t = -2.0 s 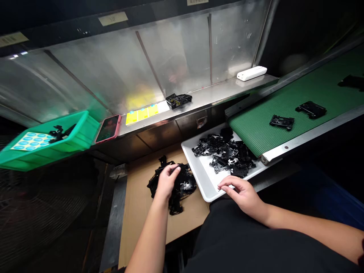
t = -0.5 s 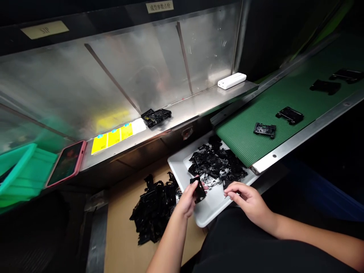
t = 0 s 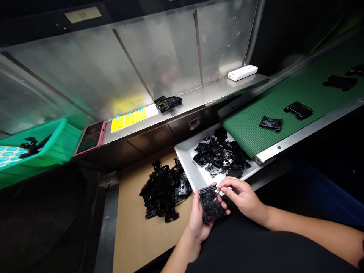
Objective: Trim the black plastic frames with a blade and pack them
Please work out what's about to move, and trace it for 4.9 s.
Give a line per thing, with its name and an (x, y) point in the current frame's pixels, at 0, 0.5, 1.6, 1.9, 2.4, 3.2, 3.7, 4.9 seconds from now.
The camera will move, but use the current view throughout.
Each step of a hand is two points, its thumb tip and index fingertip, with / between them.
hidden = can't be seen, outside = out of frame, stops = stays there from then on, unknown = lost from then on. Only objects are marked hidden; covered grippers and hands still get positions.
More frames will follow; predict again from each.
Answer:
black plastic frame: (212, 203) (212, 217) (163, 186) (156, 168) hidden hidden hidden hidden
small trimming blade: (218, 190) (217, 203) (218, 194) (229, 177) hidden hidden hidden hidden
heap of black plastic frames: (221, 155) (221, 155) (221, 155) (221, 155) (216, 156) (211, 157) (211, 162) (211, 166)
left hand: (200, 188)/(217, 187) (200, 199)/(220, 211) (170, 184)/(162, 176) (161, 168)/(155, 160) (239, 165)/(235, 146) (234, 165)/(233, 153) (230, 173)/(230, 172) (218, 146)/(216, 142)
right hand: (223, 188)/(219, 190) (221, 199)/(216, 202) (220, 193)/(216, 195) (231, 175)/(227, 178) (245, 176)/(243, 180) stops

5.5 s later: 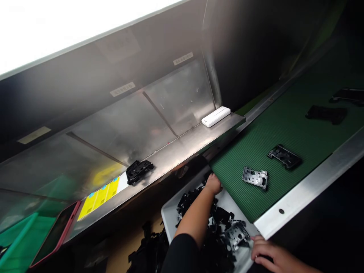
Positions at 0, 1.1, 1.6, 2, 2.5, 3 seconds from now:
heap of black plastic frames: (213, 226) (202, 223) (205, 229) stops
left hand: (224, 186)/(223, 179) (253, 261)/(255, 249) outside/(228, 270) (204, 267)/(198, 246) (205, 268)/(200, 249) (201, 270)/(199, 252)

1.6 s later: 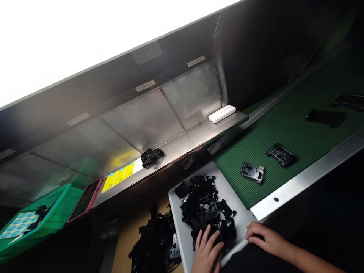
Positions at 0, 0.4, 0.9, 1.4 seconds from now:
left hand: (215, 256)/(223, 247) (202, 243)/(198, 226) (203, 244)/(200, 229) (200, 245)/(198, 231)

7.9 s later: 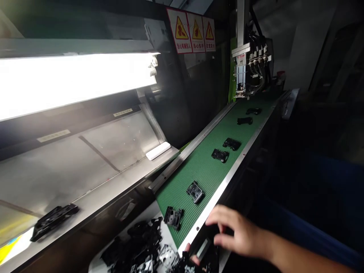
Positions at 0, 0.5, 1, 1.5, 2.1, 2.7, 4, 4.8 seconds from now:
black plastic frame: (231, 143) (229, 144) (210, 207) outside outside (201, 262) outside outside
right hand: (215, 243)/(207, 225) (227, 142)/(228, 138) (215, 195)/(201, 188) (208, 268)/(184, 265) outside/(184, 268) (212, 255)/(206, 247) outside (197, 271)/(189, 263)

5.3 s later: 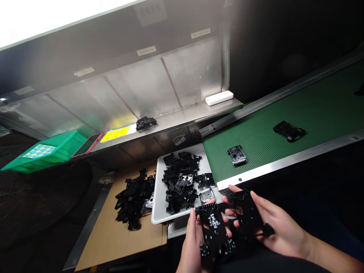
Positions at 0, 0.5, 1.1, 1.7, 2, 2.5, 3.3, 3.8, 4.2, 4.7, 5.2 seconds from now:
black plastic frame with white writing: (213, 230) (212, 230) (213, 234) (215, 230) (215, 225) (217, 223) (219, 225) (213, 234) (203, 239) (209, 232) (218, 224)
black plastic frame: (247, 215) (242, 220) (243, 224) (245, 223) (245, 219) (248, 216) (247, 218) (241, 223) (229, 224) (234, 220) (245, 220)
left hand: (196, 207)/(213, 201) (194, 209)/(211, 200) (196, 212)/(213, 204) (200, 209)/(214, 200) (201, 206)/(213, 198) (202, 202)/(217, 193) (202, 205)/(217, 196) (195, 213)/(213, 203) (186, 222)/(200, 208) (195, 215)/(206, 205) (207, 206)/(217, 199)
right hand: (247, 193)/(230, 187) (244, 196)/(225, 194) (243, 198)/(225, 195) (248, 197)/(227, 194) (247, 195)/(226, 192) (251, 193)/(230, 189) (251, 195)/(231, 193) (243, 199)/(224, 199) (230, 199)/(215, 199) (235, 198)/(220, 199) (249, 197)/(231, 196)

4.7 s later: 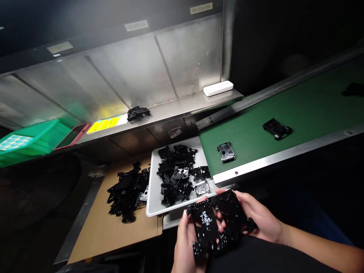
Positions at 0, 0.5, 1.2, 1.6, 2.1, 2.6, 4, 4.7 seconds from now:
black plastic frame with white writing: (205, 225) (214, 217) (183, 215) (169, 220) (155, 233) (140, 249) (136, 248) (133, 254)
black plastic frame: (231, 214) (242, 213) (208, 210) (193, 217) (177, 233) (161, 248) (167, 245) (163, 249)
left hand: (191, 210)/(202, 198) (204, 200)/(213, 192) (174, 197)/(188, 190) (160, 202)/(177, 194) (146, 217)/(165, 204) (129, 229)/(153, 216) (128, 234)/(148, 218) (123, 240)/(145, 221)
right hand: (232, 191)/(217, 192) (246, 191)/(229, 190) (215, 190)/(201, 188) (202, 196)/(189, 189) (188, 208)/(174, 206) (174, 223)/(160, 221) (173, 228)/(166, 214) (169, 231)/(164, 219)

